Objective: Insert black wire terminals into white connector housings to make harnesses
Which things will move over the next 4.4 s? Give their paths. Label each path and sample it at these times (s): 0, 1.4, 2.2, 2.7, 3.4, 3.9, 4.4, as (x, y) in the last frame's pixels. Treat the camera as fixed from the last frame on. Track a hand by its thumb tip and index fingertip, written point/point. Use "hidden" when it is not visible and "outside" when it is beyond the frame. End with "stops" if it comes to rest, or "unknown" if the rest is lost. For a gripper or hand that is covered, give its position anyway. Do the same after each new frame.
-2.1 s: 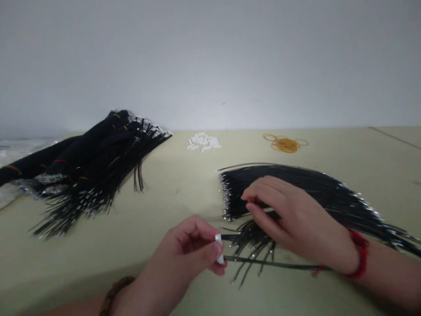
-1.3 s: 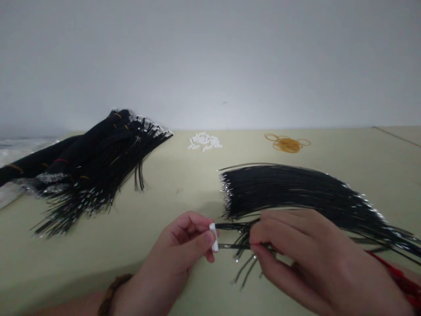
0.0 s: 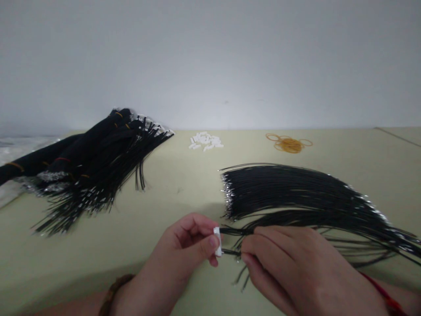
right hand: (252, 257)/(256, 261) (253, 203)/(252, 206) (252, 248)/(256, 257) (250, 204)/(242, 201) (255, 244)/(255, 249) (256, 250)/(258, 261) (257, 253)/(259, 264)

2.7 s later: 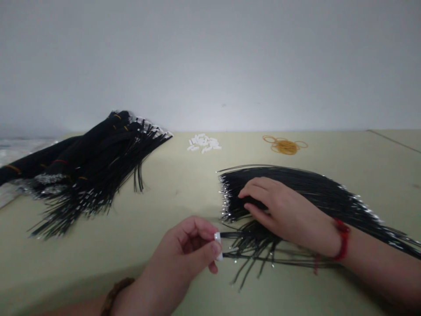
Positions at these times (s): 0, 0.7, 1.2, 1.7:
white connector housing with black wires: (218, 247) (214, 237) stops
left hand: (225, 244)/(217, 241) (221, 235)/(215, 232) stops
right hand: (248, 205)/(240, 202) (252, 243)/(251, 248) (252, 248)/(255, 260) (253, 251)/(256, 263)

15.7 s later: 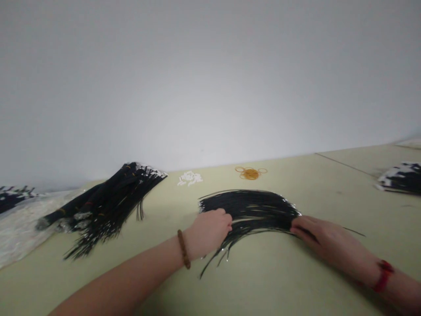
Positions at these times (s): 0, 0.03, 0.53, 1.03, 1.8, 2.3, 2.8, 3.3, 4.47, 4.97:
left hand: (230, 229)/(226, 230) (234, 229)/(229, 229) (235, 222)/(231, 224) (197, 225)/(197, 231) unknown

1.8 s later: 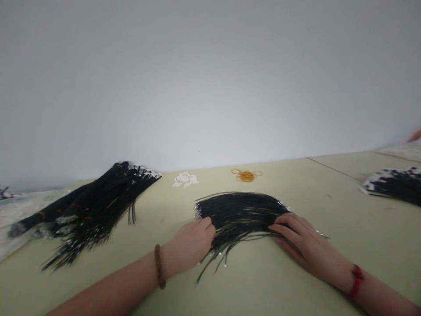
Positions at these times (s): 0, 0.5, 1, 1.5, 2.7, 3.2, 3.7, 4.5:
right hand: (280, 239)/(270, 228) (277, 244)/(271, 232) (297, 227)/(294, 220) (295, 227)/(299, 226) (334, 259)/(327, 243) (322, 247)/(323, 248) (334, 263)/(350, 267) (336, 266)/(344, 266)

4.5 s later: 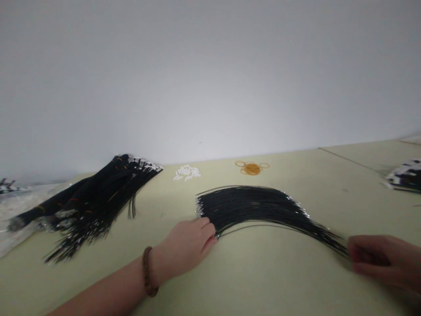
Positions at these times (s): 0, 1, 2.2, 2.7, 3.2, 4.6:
small white connector housing: hidden (186, 187) (185, 242) (185, 244) (185, 248) (187, 245)
left hand: (215, 240)/(211, 242) (193, 190)/(192, 189) (190, 237)/(193, 240) (189, 241)/(190, 246) stops
right hand: (351, 268)/(361, 268) (276, 235)/(278, 238) (209, 212)/(211, 216) (201, 235)/(203, 240) (200, 240)/(201, 246) (203, 237)/(207, 242)

